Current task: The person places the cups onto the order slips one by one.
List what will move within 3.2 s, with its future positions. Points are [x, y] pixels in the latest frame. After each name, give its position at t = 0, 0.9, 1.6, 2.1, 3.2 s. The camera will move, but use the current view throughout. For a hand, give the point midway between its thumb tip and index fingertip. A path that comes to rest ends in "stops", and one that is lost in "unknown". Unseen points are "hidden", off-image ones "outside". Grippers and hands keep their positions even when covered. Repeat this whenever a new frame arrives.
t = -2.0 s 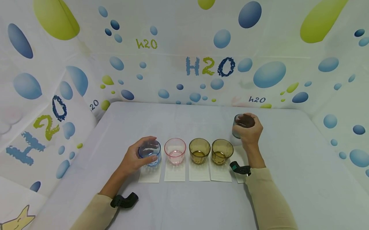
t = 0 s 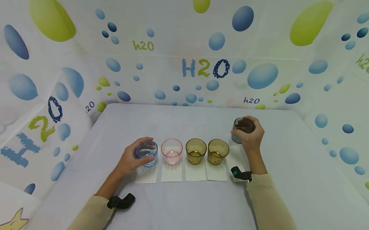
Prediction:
dark gray glass cup: [243, 129] [244, 134] [245, 140] [243, 145] [241, 153]
right hand: [231, 123] [232, 129] [232, 137] [231, 144] [230, 153]

